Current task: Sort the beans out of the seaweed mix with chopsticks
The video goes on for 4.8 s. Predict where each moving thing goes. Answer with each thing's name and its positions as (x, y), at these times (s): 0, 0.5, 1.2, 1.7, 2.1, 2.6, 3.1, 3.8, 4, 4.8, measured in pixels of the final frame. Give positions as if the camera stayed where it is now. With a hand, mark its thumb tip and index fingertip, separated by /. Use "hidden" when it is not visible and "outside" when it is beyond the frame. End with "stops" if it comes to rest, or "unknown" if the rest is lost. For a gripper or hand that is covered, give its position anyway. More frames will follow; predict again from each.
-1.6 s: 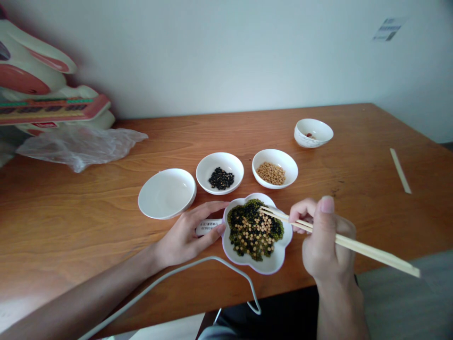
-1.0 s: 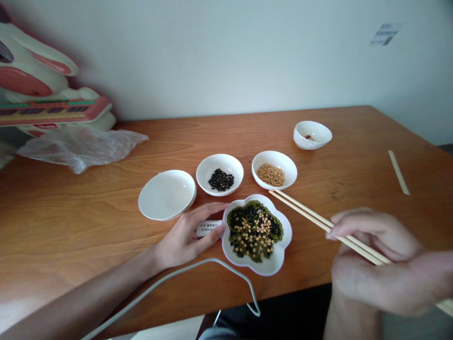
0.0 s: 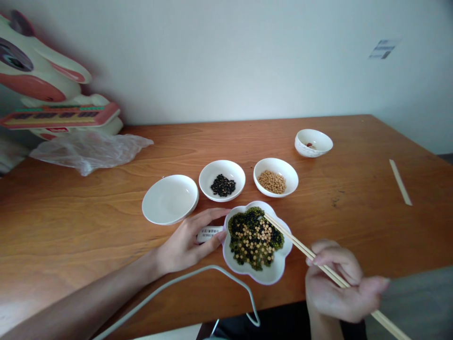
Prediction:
pair of wooden chopsticks: (331, 274) (305, 271) (296, 269) (296, 270) (297, 272) (296, 272) (298, 275) (297, 275) (298, 275) (298, 270)
right hand: (393, 291)/(316, 266) (349, 283)/(284, 259) (333, 279)/(280, 258) (316, 264)/(278, 257) (323, 271)/(277, 258) (320, 271)/(275, 257) (311, 264)/(271, 254) (314, 267)/(270, 255) (315, 267)/(270, 254) (281, 241)/(269, 247)

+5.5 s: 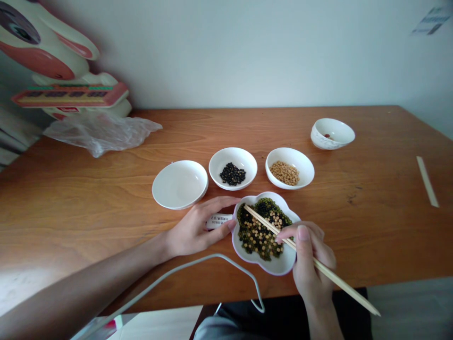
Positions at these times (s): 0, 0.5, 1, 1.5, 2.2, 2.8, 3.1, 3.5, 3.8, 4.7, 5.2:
pair of wooden chopsticks: (311, 260) (316, 262) (311, 261) (319, 267) (314, 262) (317, 264) (314, 262) (315, 261) (315, 261) (317, 259) (327, 269)
right hand: (298, 233)/(281, 239) (323, 242)/(283, 244) (319, 241)/(281, 244) (340, 252)/(286, 248) (324, 242)/(283, 245) (334, 248)/(283, 246) (326, 244)/(280, 244) (327, 241)/(282, 245) (329, 242)/(283, 246) (333, 238)/(287, 247) (344, 246)/(294, 254)

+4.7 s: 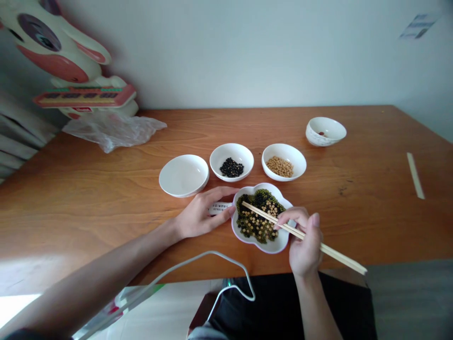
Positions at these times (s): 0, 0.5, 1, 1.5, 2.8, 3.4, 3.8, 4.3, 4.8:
pair of wooden chopsticks: (304, 236) (312, 243) (307, 243) (313, 246) (292, 176) (287, 174) (286, 178) (279, 182) (278, 183)
left hand: (234, 212)/(241, 192) (235, 213)/(243, 193) (234, 213)/(244, 193) (233, 216)/(241, 195) (226, 215)/(225, 217) (230, 216)/(222, 211) (229, 213)/(226, 214) stops
right hand: (317, 217)/(279, 228) (326, 223)/(284, 234) (317, 223)/(280, 232) (325, 224)/(286, 233) (255, 181)/(288, 192) (256, 178)/(277, 196) (254, 182)/(282, 195) (247, 186)/(283, 194) (245, 187)/(284, 193)

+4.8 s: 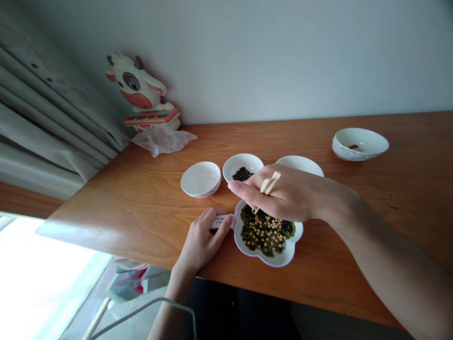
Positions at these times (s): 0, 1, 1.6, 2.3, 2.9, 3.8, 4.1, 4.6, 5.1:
pair of wooden chopsticks: (265, 191) (266, 190) (262, 190) (373, 118) (275, 187) (263, 195) (263, 194) (261, 193) (266, 192)
right hand: (231, 190)/(274, 203) (228, 189)/(267, 209) (229, 187)/(268, 204) (316, 106)/(317, 155) (238, 182)/(276, 208) (233, 196)/(271, 210) (232, 197)/(266, 212) (229, 193)/(263, 208) (230, 190)/(262, 211)

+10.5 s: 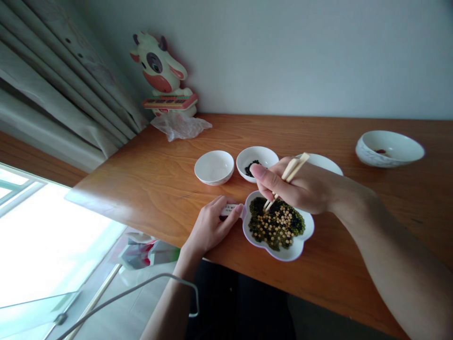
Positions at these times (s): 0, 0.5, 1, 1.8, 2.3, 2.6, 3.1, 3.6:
pair of wooden chopsticks: (285, 182) (283, 186) (283, 185) (282, 186) (282, 185) (291, 179) (416, 120) (327, 160)
right hand: (250, 175)/(276, 200) (249, 179)/(277, 202) (249, 180)/(279, 201) (248, 181)/(276, 203) (248, 178)/(274, 202) (255, 171)/(278, 198) (381, 84)/(355, 152) (289, 146)/(305, 186)

